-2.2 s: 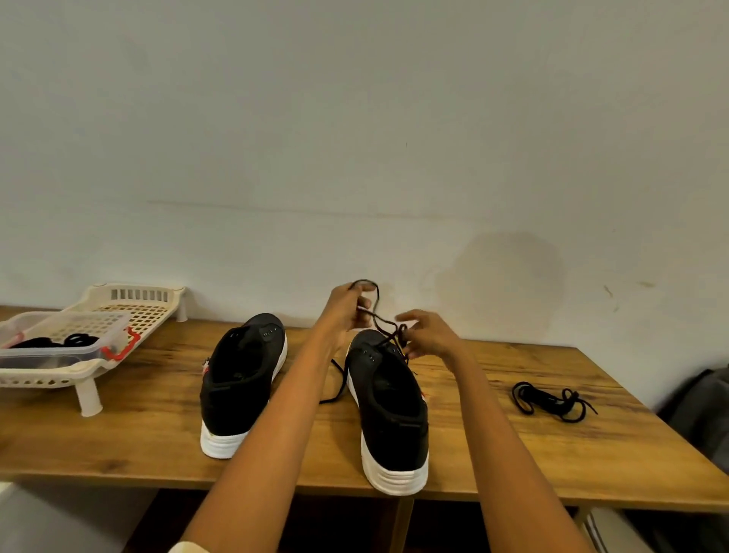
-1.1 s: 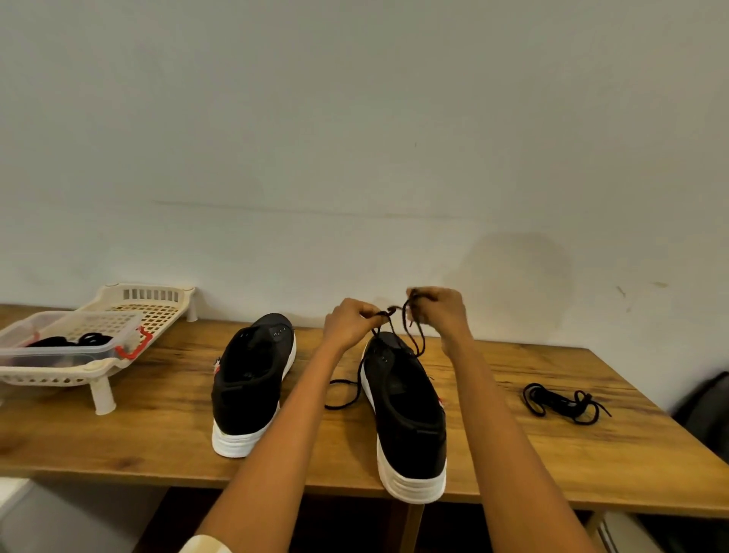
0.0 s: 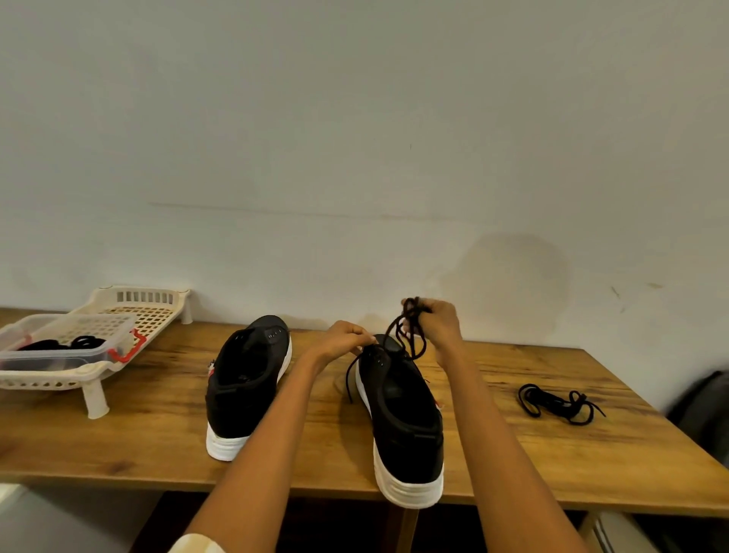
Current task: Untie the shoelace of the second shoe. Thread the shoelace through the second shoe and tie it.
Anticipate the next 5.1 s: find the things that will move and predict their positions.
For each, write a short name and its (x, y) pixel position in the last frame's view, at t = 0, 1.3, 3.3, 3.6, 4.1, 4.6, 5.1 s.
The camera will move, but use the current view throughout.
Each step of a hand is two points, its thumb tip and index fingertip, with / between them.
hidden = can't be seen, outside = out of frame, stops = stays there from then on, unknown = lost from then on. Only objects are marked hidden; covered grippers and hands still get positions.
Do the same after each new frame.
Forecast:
black sneaker with white sole: (401, 420) (401, 420) (401, 420) (401, 420) (394, 429) (358, 396) (362, 387)
thin black shoelace: (408, 325) (409, 298) (506, 360) (498, 358) stops
left hand: (374, 338)/(377, 346) (422, 298)/(426, 308) (490, 317)/(497, 344) (471, 310)/(468, 314) (376, 380)/(370, 385) (337, 332)/(330, 331) (72, 309)/(74, 301)
right hand: (417, 320)/(404, 309) (426, 274)/(414, 259) (498, 333)/(499, 338) (478, 311)/(471, 315) (405, 376)/(404, 367) (357, 329)/(360, 326) (103, 298)/(88, 298)

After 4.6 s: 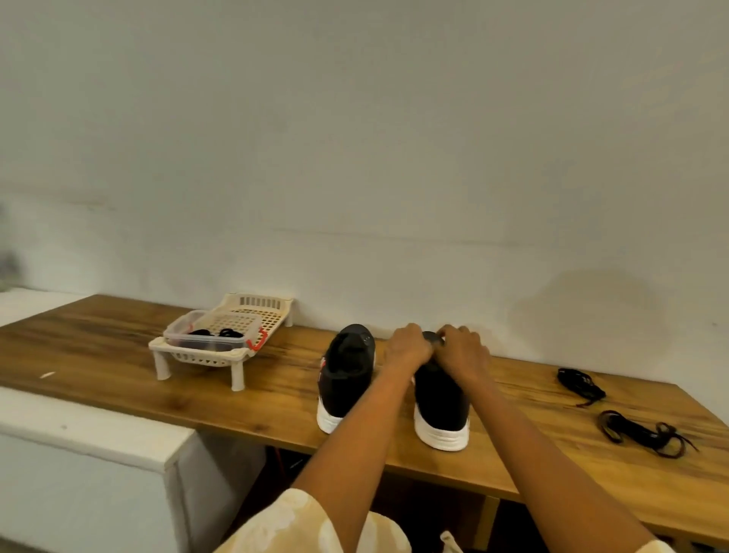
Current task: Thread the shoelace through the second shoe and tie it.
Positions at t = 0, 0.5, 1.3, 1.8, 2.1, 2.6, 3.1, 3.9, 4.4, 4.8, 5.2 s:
thick black shoelace: (230, 334) (230, 334) (286, 265) (445, 250) (487, 297) (526, 344) (489, 371) (528, 392) (504, 403) (503, 397) (489, 413)
left hand: (423, 341)/(416, 339) (225, 308)/(224, 301) (308, 211)/(305, 218) (440, 236)/(437, 247) (490, 276)/(491, 285) (530, 303)/(525, 305) (497, 313)/(498, 325) (493, 305)/(502, 311) (504, 316)/(509, 331) (515, 330)/(513, 349) (447, 340)/(440, 335)
right hand: (439, 340)/(440, 338) (248, 301)/(237, 300) (266, 269)/(270, 275) (440, 216)/(428, 239) (522, 232)/(514, 240) (523, 286)/(509, 295) (525, 290)/(543, 313) (568, 321)/(563, 330) (539, 323)/(548, 353) (524, 327)/(507, 323) (474, 336)/(466, 339)

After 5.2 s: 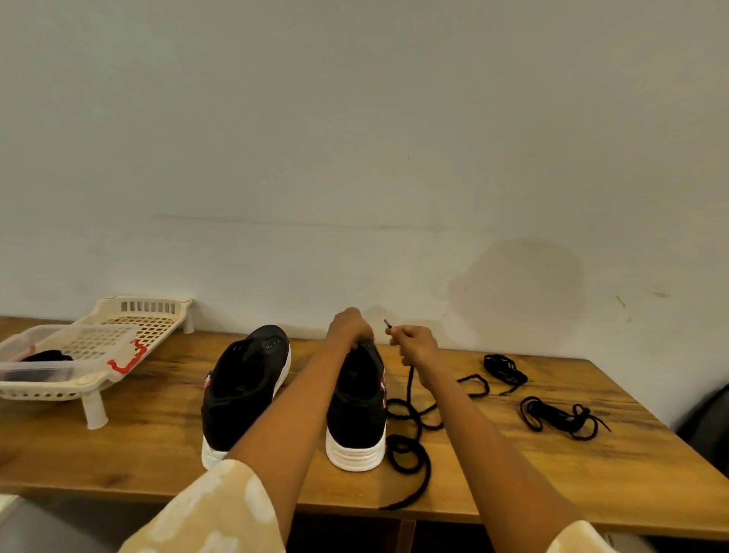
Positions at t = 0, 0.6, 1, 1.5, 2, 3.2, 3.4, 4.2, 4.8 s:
black sneaker with white sole: (357, 408) (356, 417) (358, 419) (358, 419) (359, 417) (367, 412) stops
thick black shoelace: (412, 416) (410, 429) (409, 429) (411, 429) (413, 422) (362, 311) (369, 302) (414, 401) (420, 457)
left hand: (368, 338)/(360, 333) (357, 350)/(358, 355) (356, 352)/(366, 351) (357, 346)/(364, 347) (348, 342)/(356, 337) (378, 333)/(375, 344) (367, 338)/(369, 343) (362, 355)/(338, 340) (319, 352)/(329, 349)
right hand: (396, 331)/(388, 335) (380, 351)/(373, 354) (378, 351)/(376, 356) (372, 345)/(369, 340) (350, 322)/(354, 324) (353, 239)/(356, 245) (382, 190)/(380, 196) (405, 326)/(412, 329) (342, 346)/(341, 346)

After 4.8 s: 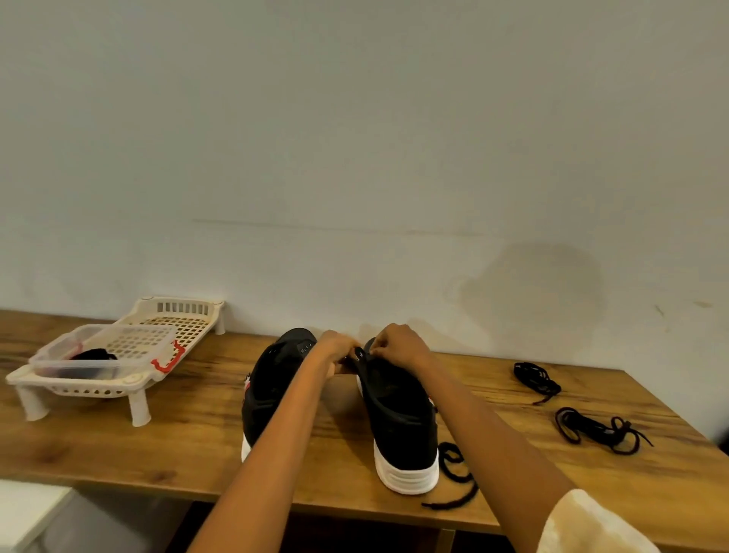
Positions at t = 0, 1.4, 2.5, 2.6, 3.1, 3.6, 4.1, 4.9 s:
thick black shoelace: (453, 465) (456, 463) (451, 444) (452, 448) (454, 443) (425, 307) (434, 240) (458, 417)
left hand: (351, 356)/(361, 354) (361, 316)/(366, 320) (334, 315)/(351, 321) (345, 330)/(350, 344) (334, 311)/(344, 320) (365, 209)/(375, 222) (395, 150)/(395, 153) (358, 358)/(354, 367)
right hand: (373, 350)/(372, 351) (363, 343)/(372, 347) (379, 350)/(391, 350) (375, 356)/(378, 341) (409, 350)/(414, 361) (414, 232)/(406, 235) (459, 113)/(445, 112) (389, 353)/(400, 363)

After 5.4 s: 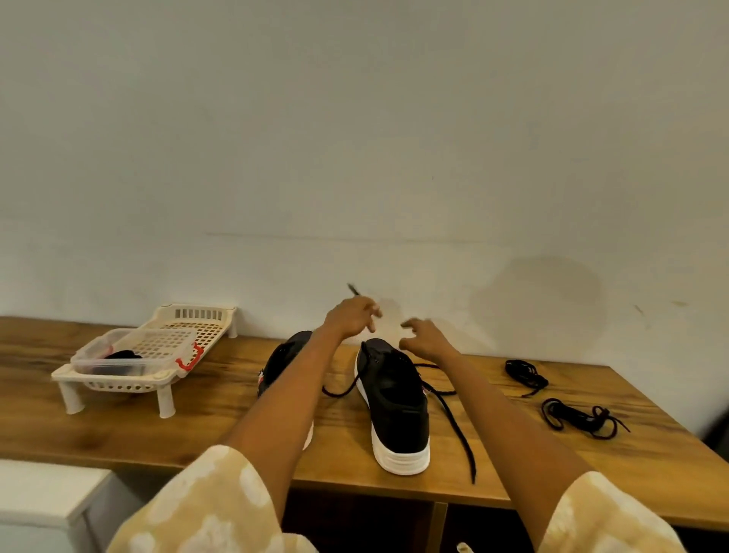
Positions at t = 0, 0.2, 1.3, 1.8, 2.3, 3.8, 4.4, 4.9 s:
thick black shoelace: (439, 397) (437, 393) (442, 400) (444, 406) (447, 410) (406, 311) (412, 316) (436, 383)
left hand: (372, 311)/(378, 317) (382, 295)/(392, 294) (386, 330)/(392, 330) (390, 353)/(392, 355) (402, 349)/(397, 351) (407, 317)/(403, 320) (391, 298)/(381, 312) (370, 362)/(368, 360)
right hand: (400, 344)/(402, 330) (378, 310)/(378, 286) (386, 332)/(391, 324) (418, 361)/(420, 363) (417, 362)/(415, 364) (442, 237)/(441, 240) (420, 259)/(415, 264) (422, 354)/(422, 362)

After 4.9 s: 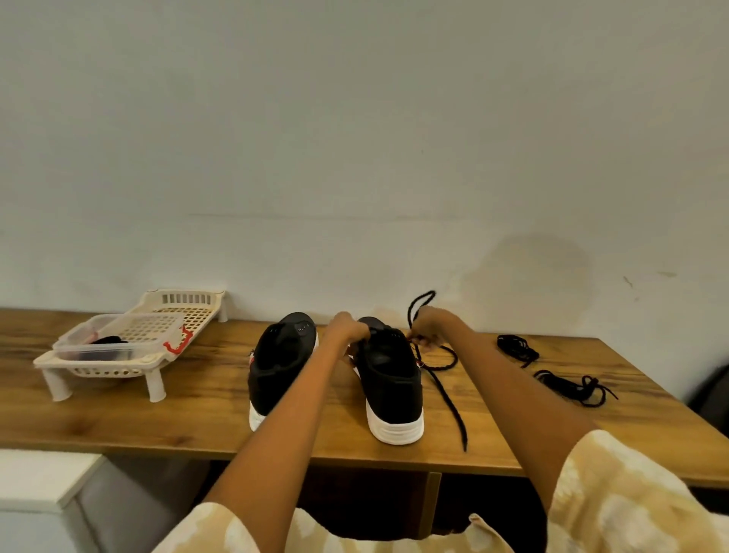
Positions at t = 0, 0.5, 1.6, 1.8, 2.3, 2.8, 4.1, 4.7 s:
thick black shoelace: (428, 359) (428, 371) (425, 370) (417, 363) (421, 368) (359, 308) (435, 379) (436, 378)
left hand: (362, 341)/(359, 339) (348, 347)/(353, 340) (352, 330)/(358, 338) (351, 336)/(360, 336) (337, 304)/(344, 301) (353, 282)/(353, 283) (377, 311)/(380, 306) (396, 335)/(398, 338)
right hand: (414, 331)/(414, 339) (374, 328)/(370, 326) (368, 328)/(366, 314) (366, 329)/(368, 317) (351, 314)/(355, 316) (382, 190)/(377, 194) (414, 347)/(407, 346) (410, 346)/(402, 347)

